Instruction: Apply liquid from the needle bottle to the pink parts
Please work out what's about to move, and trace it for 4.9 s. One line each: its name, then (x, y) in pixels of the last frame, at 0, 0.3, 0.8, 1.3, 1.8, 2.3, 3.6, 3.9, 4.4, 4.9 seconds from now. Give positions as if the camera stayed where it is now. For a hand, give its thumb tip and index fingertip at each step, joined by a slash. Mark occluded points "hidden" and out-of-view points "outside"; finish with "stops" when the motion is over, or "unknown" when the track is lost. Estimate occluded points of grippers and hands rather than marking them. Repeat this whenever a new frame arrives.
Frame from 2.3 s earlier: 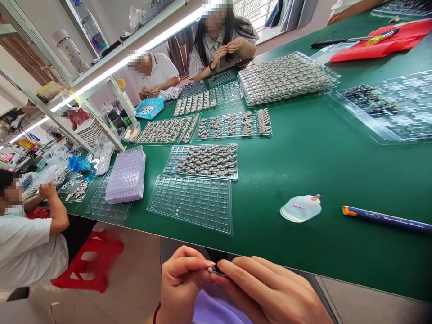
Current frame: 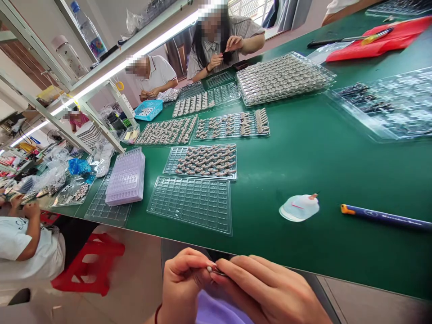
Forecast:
light blue utility knife: (221, 273) (222, 272) (222, 273) (222, 273) (223, 273) (242, 269) (234, 274) (233, 274) (229, 272) (228, 273)
right hand: (225, 272)/(217, 271) (225, 271)/(216, 270) (225, 273)/(217, 271) (226, 273)/(219, 271) (225, 274)/(217, 271) (213, 259)/(220, 271) (233, 270)/(232, 281) (233, 272)/(231, 280) stops

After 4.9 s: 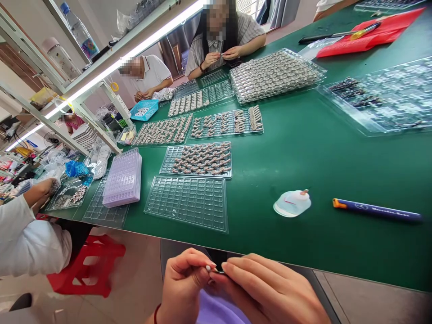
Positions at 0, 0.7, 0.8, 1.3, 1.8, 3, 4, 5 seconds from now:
small pale pink earbud shell: (209, 270) (208, 270) (212, 273) (213, 274) (213, 274) (214, 273) (160, 244) (103, 207)
light blue utility knife: (221, 272) (229, 275) (244, 278) (229, 271) (224, 271) (224, 271) (185, 220) (126, 152)
left hand: (209, 272)/(211, 270) (209, 270)/(211, 270) (212, 273)/(213, 270) (211, 272)/(213, 270) (214, 275)/(215, 272) (214, 275)/(215, 269) (156, 242)/(163, 241) (98, 205)/(107, 205)
right hand: (225, 272)/(224, 280) (223, 269)/(225, 277) (222, 268)/(230, 273) (232, 273)/(213, 255) (231, 273)/(228, 282) (235, 271)/(229, 282) (164, 201)/(169, 203) (118, 147)/(122, 148)

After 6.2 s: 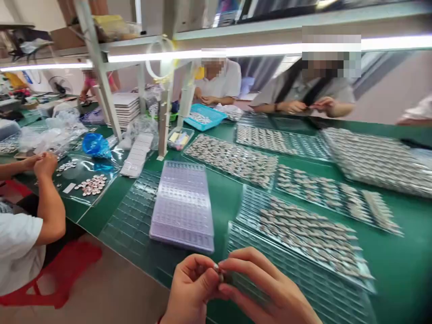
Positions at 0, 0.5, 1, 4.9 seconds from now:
small pale pink earbud shell: (220, 273) outside outside outside
left hand: (215, 274)/(215, 271) outside outside outside
right hand: (223, 281)/(220, 271) outside outside unknown

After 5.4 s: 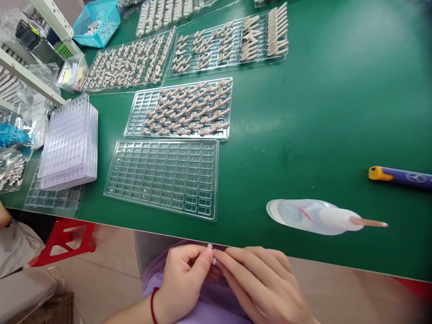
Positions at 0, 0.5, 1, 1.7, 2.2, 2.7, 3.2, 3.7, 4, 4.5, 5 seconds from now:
small pale pink earbud shell: (212, 255) (213, 254) (212, 253) (213, 264) (213, 265) (210, 264) (209, 253) (210, 248) (210, 248) (212, 247) (213, 254)
left hand: (215, 249)/(222, 270) (217, 246)/(220, 276) (217, 245)/(218, 271) (208, 272)/(214, 261) (203, 271)/(213, 262) (210, 271)/(215, 265) (210, 256)/(216, 257) (210, 251)/(217, 265) (209, 248)/(215, 264) (210, 248)/(217, 264) (210, 259)/(218, 267)
right hand: (232, 261)/(217, 257) (232, 259)/(217, 256) (231, 258)/(216, 255) (233, 272)/(218, 271) (234, 273)/(217, 273) (232, 275)/(214, 271) (227, 264)/(214, 256) (224, 258)/(215, 255) (223, 256)/(215, 254) (222, 255)/(213, 254) (227, 263)/(214, 258)

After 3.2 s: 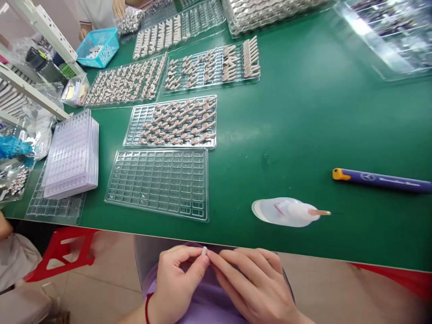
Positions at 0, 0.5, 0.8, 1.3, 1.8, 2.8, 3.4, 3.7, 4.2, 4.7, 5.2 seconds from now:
small pale pink earbud shell: (205, 253) (206, 249) (206, 249) (207, 248) (208, 254) (217, 270) (218, 272) (219, 274) (213, 275) (213, 268) (209, 252)
left hand: (206, 256)/(212, 257) (206, 251)/(213, 265) (205, 249)/(212, 264) (206, 249)/(213, 264) (206, 259)/(214, 266) (210, 278)/(217, 267) (208, 281)/(218, 269) (208, 283)/(225, 275) (209, 277)/(215, 264) (222, 278)/(215, 281) (214, 255)/(218, 282)
right hand: (221, 262)/(209, 255) (219, 257)/(210, 255) (217, 255)/(210, 254) (217, 255)/(209, 254) (221, 261)/(209, 257) (222, 274)/(221, 271) (222, 272)/(220, 274) (224, 273)/(219, 275) (226, 275)/(221, 276) (217, 268)/(209, 270) (213, 254)/(207, 263)

